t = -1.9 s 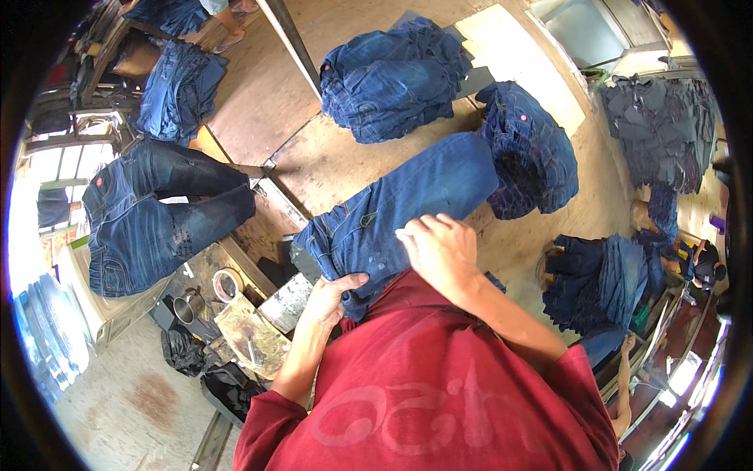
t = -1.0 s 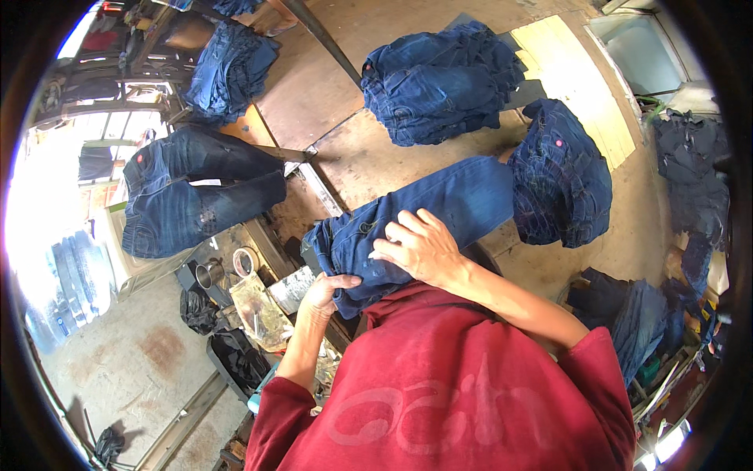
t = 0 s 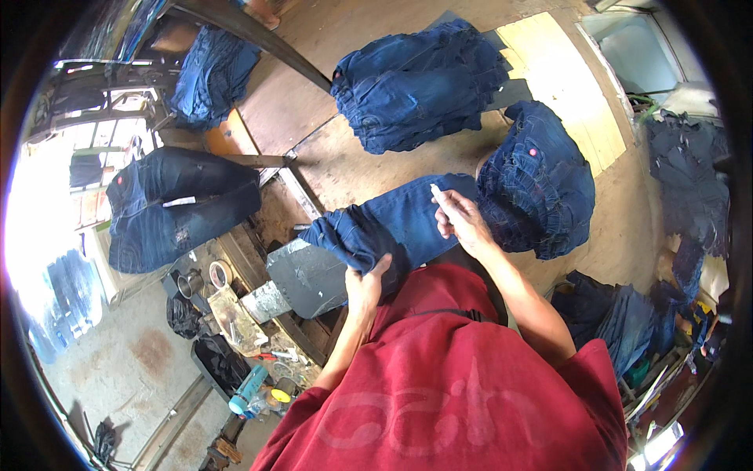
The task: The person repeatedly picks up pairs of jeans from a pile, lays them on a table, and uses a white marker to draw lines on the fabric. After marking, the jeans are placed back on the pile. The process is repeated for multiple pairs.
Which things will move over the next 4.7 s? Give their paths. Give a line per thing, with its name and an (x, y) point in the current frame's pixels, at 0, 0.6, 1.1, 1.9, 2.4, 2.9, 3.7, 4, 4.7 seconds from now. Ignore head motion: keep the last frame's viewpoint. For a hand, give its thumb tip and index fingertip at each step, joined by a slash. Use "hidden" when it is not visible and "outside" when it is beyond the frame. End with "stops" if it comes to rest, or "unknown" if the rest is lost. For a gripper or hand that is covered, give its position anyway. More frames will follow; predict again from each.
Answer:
blue jeans: (394, 224) (389, 226) (395, 225) (388, 227) (389, 233) (462, 163) (361, 247) (362, 243) (361, 236)
white marker: (439, 195) (423, 211) (406, 247) (444, 228) (509, 201) (572, 158) (422, 256) (376, 260) (366, 248)
left hand: (384, 256)/(374, 248) (383, 262)/(377, 243) (384, 270)/(395, 251) (388, 268)/(394, 255) (332, 317)/(336, 311) (457, 218)/(458, 215) (285, 227)/(256, 212) (391, 194)/(385, 201) (383, 176)/(366, 190)
right hand: (440, 195)/(433, 203) (408, 239)/(427, 209) (407, 260)/(416, 263) (427, 235)/(429, 236) (482, 193)/(494, 203) (548, 144)/(555, 145) (414, 262)/(420, 259) (374, 263)/(373, 246) (368, 256)/(363, 246)

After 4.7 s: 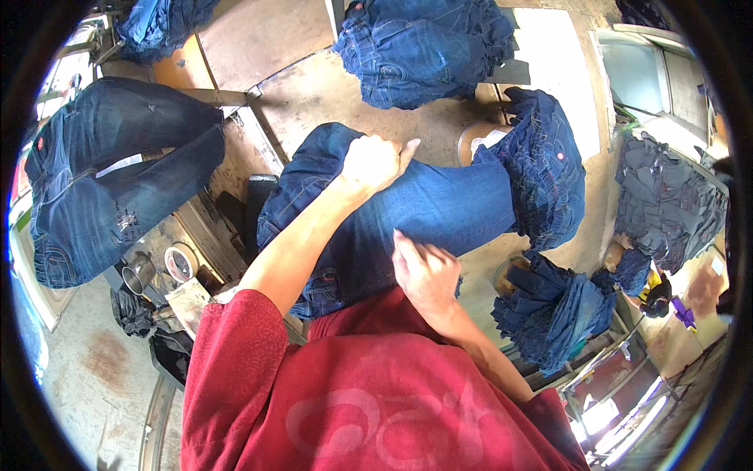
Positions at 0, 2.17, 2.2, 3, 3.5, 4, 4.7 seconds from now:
blue jeans: (382, 218) (387, 213) (388, 211) (388, 213) (389, 226) (402, 222) (394, 203)
white marker: (399, 239) (411, 242) (412, 239) (412, 235) (480, 232) (416, 216) (408, 194)
left hand: (417, 147)/(391, 158) (412, 142)/(392, 157) (411, 142)/(392, 157) (413, 144)/(391, 157) (316, 231)/(266, 223) (359, 272)/(350, 257) (343, 257)/(325, 240)
right hand: (400, 249)/(397, 237) (410, 242)/(409, 242) (411, 242)/(409, 241) (411, 241)/(410, 237) (466, 228)/(475, 223) (396, 230)/(419, 213) (380, 225)/(409, 199)

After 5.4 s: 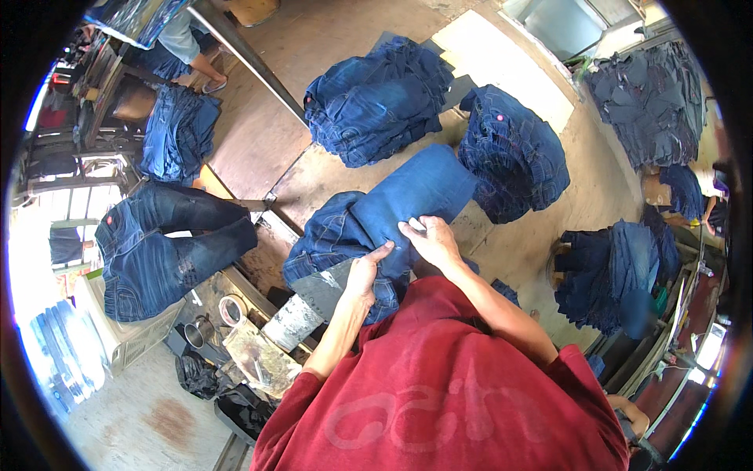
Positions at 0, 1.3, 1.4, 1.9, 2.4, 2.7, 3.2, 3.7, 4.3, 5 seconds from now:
blue jeans: (379, 221) (390, 223) (388, 221) (379, 239) (466, 134) (440, 50) (362, 104) stops
blue jeans: (515, 147) (515, 147) (515, 147) (515, 147) (515, 147) (515, 147) (515, 147) (506, 133) (412, 211) (382, 234)
white marker: (415, 225) (403, 244) (392, 255) (523, 113) (583, 41) (557, 87) (515, 151) (529, 141) (401, 277) (483, 184)
left hand: (388, 245)/(393, 244) (386, 277)/(390, 267) (385, 277)/(389, 267) (310, 274)/(308, 267) (415, 157)/(408, 144) (398, 43)/(394, 34) (310, 165)/(309, 163) (521, 122)/(521, 137) (351, 197)/(366, 194) (294, 273)/(300, 269)
right hand: (400, 224)/(420, 236) (408, 255)/(412, 251) (394, 267)/(399, 265) (470, 174)/(479, 196) (566, 27)/(571, 45) outside/(598, 4) (512, 171)/(522, 148) (519, 152)/(532, 140) (401, 292)/(407, 271) (470, 167)/(478, 188)

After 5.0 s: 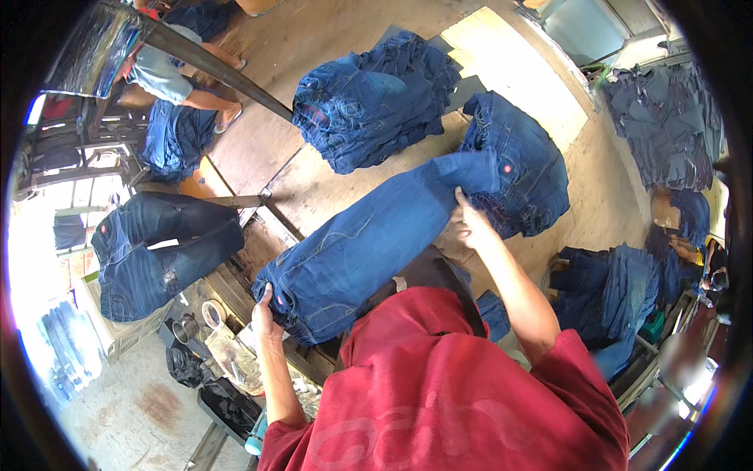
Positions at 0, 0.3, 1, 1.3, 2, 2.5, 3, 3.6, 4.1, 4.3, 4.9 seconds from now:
blue jeans: (365, 245) (376, 234) (375, 217) (375, 218) (410, 206) (361, 251) (362, 261) (367, 254) stops
white marker: (466, 208) (502, 172) (471, 147) (364, 250) (530, 115) (447, 221) (383, 226) (397, 239) (387, 224) (393, 234) (388, 221)
left hand: (269, 285)/(275, 280) (282, 268)/(285, 263) (439, 231)/(429, 199) (455, 233)/(445, 215) (393, 235)/(361, 205) (382, 228)/(334, 203) (400, 174)/(376, 185) (395, 168)/(382, 183) stops
right hand: (454, 189)/(462, 212) (484, 154)/(481, 161) (445, 133)/(454, 111) (349, 254)/(336, 227) (489, 111)/(499, 113) (449, 228)/(449, 216) (386, 233)/(381, 226) (398, 244)/(393, 234) (390, 231)/(388, 229) (396, 239)/(391, 231) (392, 225)/(390, 225)

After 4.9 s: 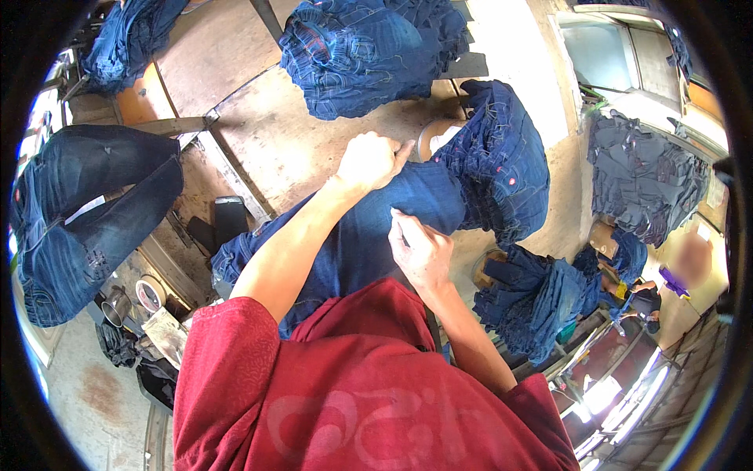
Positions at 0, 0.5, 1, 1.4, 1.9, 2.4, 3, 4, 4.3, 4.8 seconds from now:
blue jeans: (351, 238) (350, 239) (351, 237) (352, 237) (343, 252) (326, 248) (328, 243) (330, 241) (331, 241) (333, 236)
white marker: (395, 217) (395, 215) (397, 221) (398, 218) (429, 214) (302, 254) (309, 250) (312, 255) (312, 249) (311, 246)
left hand: (412, 147)/(390, 159) (412, 146)/(391, 159) (411, 148)/(390, 160) (407, 145)/(386, 158) (380, 191)/(349, 173) (302, 230)/(295, 222) (304, 227)/(301, 222) stops
right hand: (398, 223)/(397, 223) (395, 223)/(396, 222) (397, 223)/(397, 224) (396, 222)/(399, 224) (427, 219)/(424, 206) (305, 261)/(302, 253) (312, 259)/(309, 252) (311, 259)/(311, 255) (312, 257)/(313, 254) (310, 252)/(312, 251)

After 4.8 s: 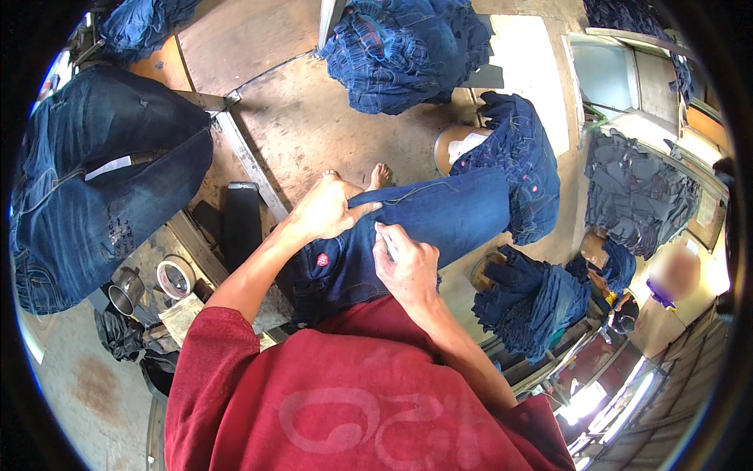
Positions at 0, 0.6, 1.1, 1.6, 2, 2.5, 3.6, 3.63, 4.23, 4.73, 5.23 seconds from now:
white marker: (381, 231) (388, 251) (381, 242) (390, 252) (388, 239) (393, 248) (383, 228) (384, 230) (457, 241) (471, 265) (461, 277)
left hand: (372, 209)/(360, 209) (374, 204)/(368, 202) (373, 203)/(363, 204) (373, 202)/(362, 204) (373, 204)/(366, 200) (370, 202)/(363, 198) (369, 203)/(360, 200) (368, 204)/(359, 200) (336, 291)/(324, 278) (368, 271)/(372, 253) (364, 286)/(364, 255)
right hand: (380, 237)/(382, 236) (380, 246)/(380, 240) (382, 251)/(381, 244) (384, 250)/(385, 246) (385, 246)/(388, 246) (387, 246)/(388, 241) (380, 237)/(383, 235) (381, 238)/(384, 235) (456, 249)/(461, 235) (467, 268)/(468, 261) (457, 278)/(456, 273)

